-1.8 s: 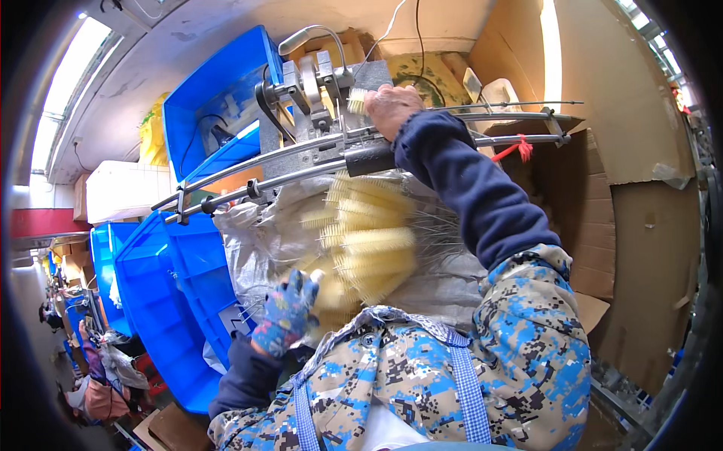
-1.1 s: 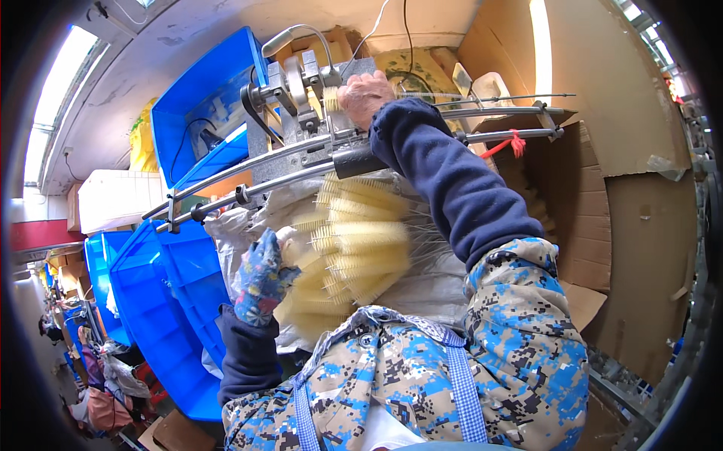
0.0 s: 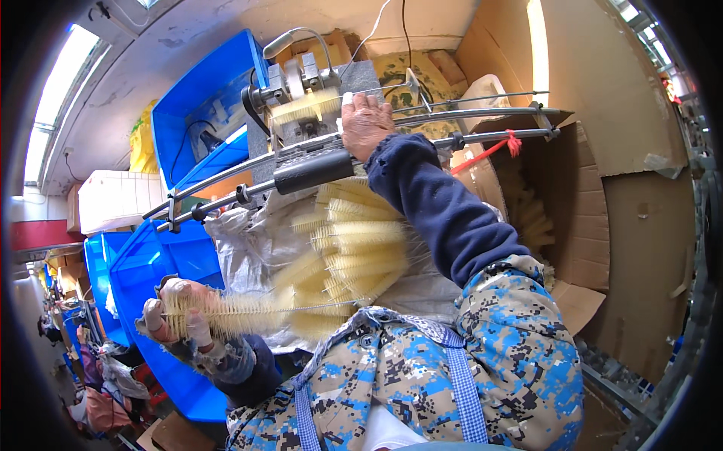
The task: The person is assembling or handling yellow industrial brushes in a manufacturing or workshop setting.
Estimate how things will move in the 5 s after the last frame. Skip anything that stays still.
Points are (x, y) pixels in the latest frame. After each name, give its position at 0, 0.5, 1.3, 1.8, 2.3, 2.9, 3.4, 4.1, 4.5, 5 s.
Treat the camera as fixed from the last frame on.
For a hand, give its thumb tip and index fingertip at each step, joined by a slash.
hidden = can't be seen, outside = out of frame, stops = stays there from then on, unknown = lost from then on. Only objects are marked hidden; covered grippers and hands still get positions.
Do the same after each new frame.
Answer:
sliding machine carriage with black grip: (314, 173) (316, 172) (360, 159) (360, 159) (360, 159) (368, 157) (317, 170) (366, 159) stops
yellow wire-stem brush: (308, 107) (308, 108) (358, 199) hidden hidden hidden hidden hidden hidden hidden
yellow wire-stem brush: (224, 315) (237, 303) (306, 258) (348, 104) (344, 101) (351, 94) (308, 106) (352, 94) (380, 187) (366, 200)
yellow wire-stem brush: hidden hidden hidden (299, 278) (222, 285) (226, 287) (236, 287) (235, 287) (196, 295) (352, 101)
left hand: (192, 312)/(149, 305) (219, 300)/(181, 275) (325, 276)/(276, 232) (296, 304)/(287, 266) (231, 277)/(182, 244) (215, 289)/(169, 256) (234, 296)/(184, 252) (224, 300)/(185, 255) (173, 291)/(153, 268) (318, 274)/(303, 236)
right hand: (356, 123)/(355, 107) (359, 119)/(358, 108) (330, 264)/(317, 234) (366, 114)/(360, 108) (361, 104)/(359, 103) (397, 112)/(401, 90) (357, 122)/(357, 105) (403, 99)/(400, 87) (448, 184)/(443, 172) (368, 109)/(366, 107)

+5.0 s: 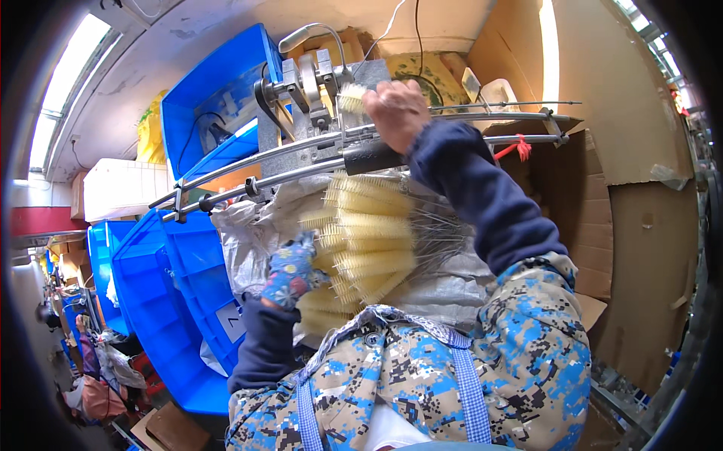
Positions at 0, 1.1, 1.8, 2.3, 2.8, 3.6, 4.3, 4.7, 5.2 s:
sliding machine carriage with black grip: (375, 157) (375, 157) (348, 162) (285, 177) (370, 156) stops
yellow wire-stem brush: (361, 99) (354, 96) (338, 98) (288, 112) (366, 92) hidden hidden hidden hidden
yellow wire-stem brush: hidden (237, 283) (241, 277) (243, 279) (243, 272) (356, 113) (354, 106) (356, 102) (364, 93)
yellow wire-stem brush: hidden hidden hidden hidden hidden hidden hidden (287, 263) (195, 292)
left hand: (322, 271)/(308, 232) (212, 275)/(165, 243) (223, 268)/(184, 240) (225, 272)/(187, 247) (221, 263)/(193, 232) (305, 269)/(293, 234) (314, 287)/(303, 246) (294, 280)/(279, 239) (192, 294)/(155, 271)
right hand: (377, 108)/(375, 106) (376, 96)/(370, 93) (387, 115)/(386, 101) (330, 128)/(330, 113) (425, 91)/(422, 79) (377, 124)/(375, 122) (374, 109)/(373, 107) (375, 109)/(372, 107) (398, 100)/(396, 84)

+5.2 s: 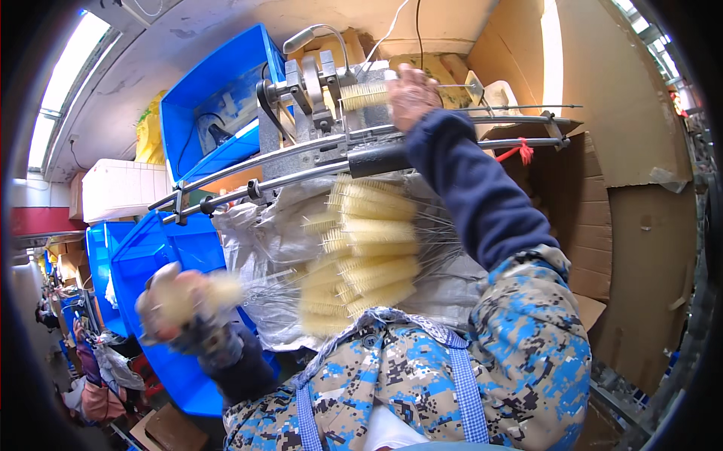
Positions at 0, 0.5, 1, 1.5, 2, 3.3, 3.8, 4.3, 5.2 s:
sliding machine carriage with black grip: (381, 159) (361, 164) (301, 177) (381, 161) (381, 161) (381, 161) (387, 158) (352, 163) (372, 158)
yellow wire-stem brush: (368, 95) (349, 98) (296, 110) (366, 93) (372, 203) hidden hidden hidden hidden
yellow wire-stem brush: (198, 297) (240, 282) (240, 284) (233, 290) (231, 292) (355, 99) (373, 92) (344, 100) (359, 94)
yellow wire-stem brush: hidden hidden hidden hidden hidden (278, 284) (298, 259) (268, 274) (253, 274)
left hand: (195, 299)/(156, 274) (229, 273)/(182, 247) (222, 285)/(180, 258) (214, 286)/(184, 262) (227, 293)/(183, 276) (266, 319)/(269, 290) (296, 288)/(283, 252) (257, 278)/(265, 266) (236, 287)/(259, 267)
right hand: (402, 102)/(400, 86) (396, 118)/(399, 100) (341, 129)/(342, 112) (416, 101)/(413, 91) (412, 268)/(401, 220) (376, 102)/(371, 100) (420, 110)/(426, 86) (393, 118)/(393, 103) (414, 104)/(410, 95)

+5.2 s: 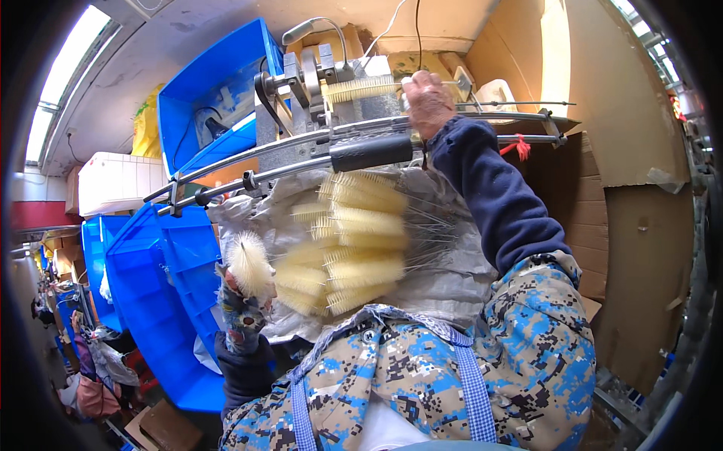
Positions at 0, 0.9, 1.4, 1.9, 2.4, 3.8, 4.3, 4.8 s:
sliding machine carriage with black grip: (372, 152) (372, 152) (372, 152) (372, 152) (372, 152) (292, 171) (378, 153) (378, 153)
yellow wire-stem brush: (250, 264) (380, 106) (359, 97) (359, 98) (355, 90) (291, 106) (372, 88) hidden
yellow wire-stem brush: hidden hidden hidden (284, 267) (298, 260) (250, 282) (238, 284) (313, 262)
left hand: (232, 276)/(256, 256) (276, 277)/(267, 241) (260, 294)/(261, 264) (263, 289)/(258, 262) (295, 293)/(295, 255) (234, 273)/(176, 246) (193, 277)/(169, 260) (287, 281)/(234, 243)
right hand: (414, 100)/(411, 91) (395, 120)/(390, 120) (378, 102)/(377, 99) (378, 103)/(377, 100) (374, 93)/(371, 94) (337, 121)/(337, 108) (441, 85)/(436, 79) (348, 294)/(329, 249)

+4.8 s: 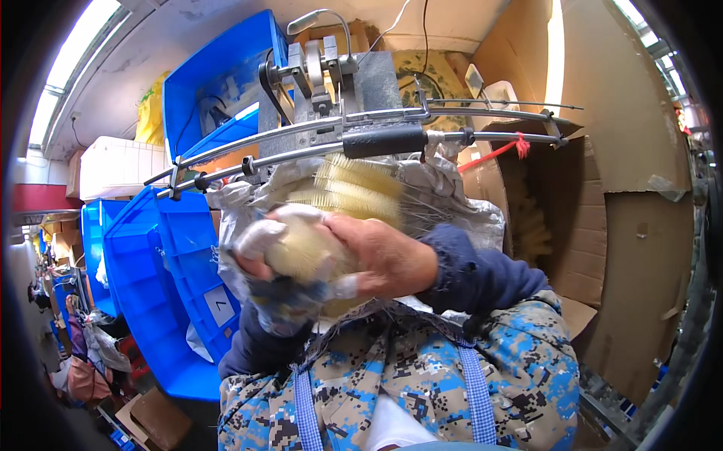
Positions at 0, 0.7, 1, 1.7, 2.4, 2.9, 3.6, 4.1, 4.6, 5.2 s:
sliding machine carriage with black grip: (384, 142) (384, 142) (384, 142) (377, 140) (311, 151) (353, 147) (374, 138) stops
yellow wire-stem brush: (305, 250) (367, 88) (357, 88) (367, 79) (310, 90) (348, 82) hidden hidden hidden hidden
yellow wire-stem brush: hidden (241, 238) (155, 312) (213, 274) (207, 275) (202, 279) (283, 252) (363, 89) stops
yellow wire-stem brush: hidden hidden hidden hidden hidden hidden hidden (296, 227) (197, 246) (202, 273)
left hand: (278, 271)/(223, 227) (265, 254)/(231, 217) (139, 297)/(119, 279) (194, 254)/(154, 237) (195, 270)/(164, 251) (182, 276)/(154, 250) (258, 257)/(224, 224) (298, 250)/(287, 206) (185, 257)/(177, 227) (178, 262)/(146, 248)
right hand: (341, 286)/(323, 238) (386, 95)/(384, 91) (382, 95)/(380, 93) (411, 102)/(417, 77) (356, 110)/(357, 95) (398, 101)/(397, 90) (356, 287)/(337, 229) (385, 92)/(382, 89) (383, 96)/(380, 93) (381, 93)/(376, 92)

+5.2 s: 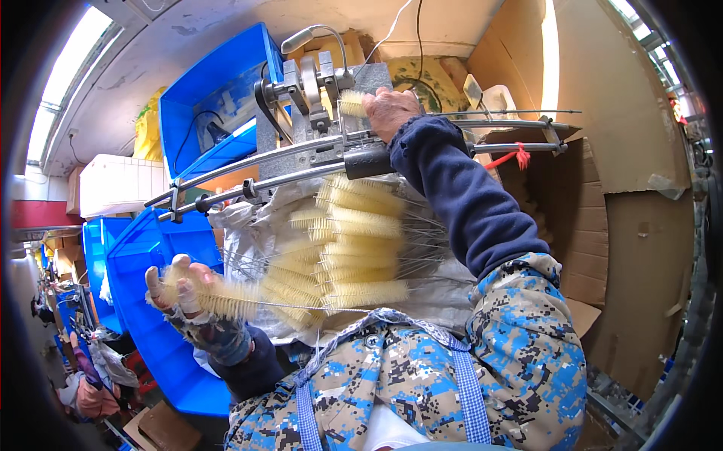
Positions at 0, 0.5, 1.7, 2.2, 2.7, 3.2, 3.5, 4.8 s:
sliding machine carriage with black grip: (369, 162) (392, 157) (350, 166) (376, 163) (376, 163) (376, 163) (376, 163) (328, 172)
yellow wire-stem brush: (359, 105) (379, 94) (342, 99) (389, 194) hidden hidden hidden hidden
yellow wire-stem brush: (211, 293) (226, 288) (220, 301) (187, 310) (360, 107) (360, 103) (364, 103) (322, 104)
yellow wire-stem brush: hidden hidden hidden hidden hidden (291, 249) (234, 247) (203, 281)
left hand: (187, 284)/(155, 271) (203, 283)/(166, 261) (210, 286)/(170, 271) (180, 309)/(150, 300) (301, 257)/(292, 219) (287, 262)/(281, 227) (218, 247)/(217, 223) (201, 282)/(165, 254)
right hand: (380, 109)/(376, 108) (418, 100)/(416, 84) (393, 116)/(394, 104) (469, 196)/(465, 187) (386, 113)/(382, 111) (382, 107)/(380, 104) (382, 109)/(381, 107) (370, 123)/(370, 109)

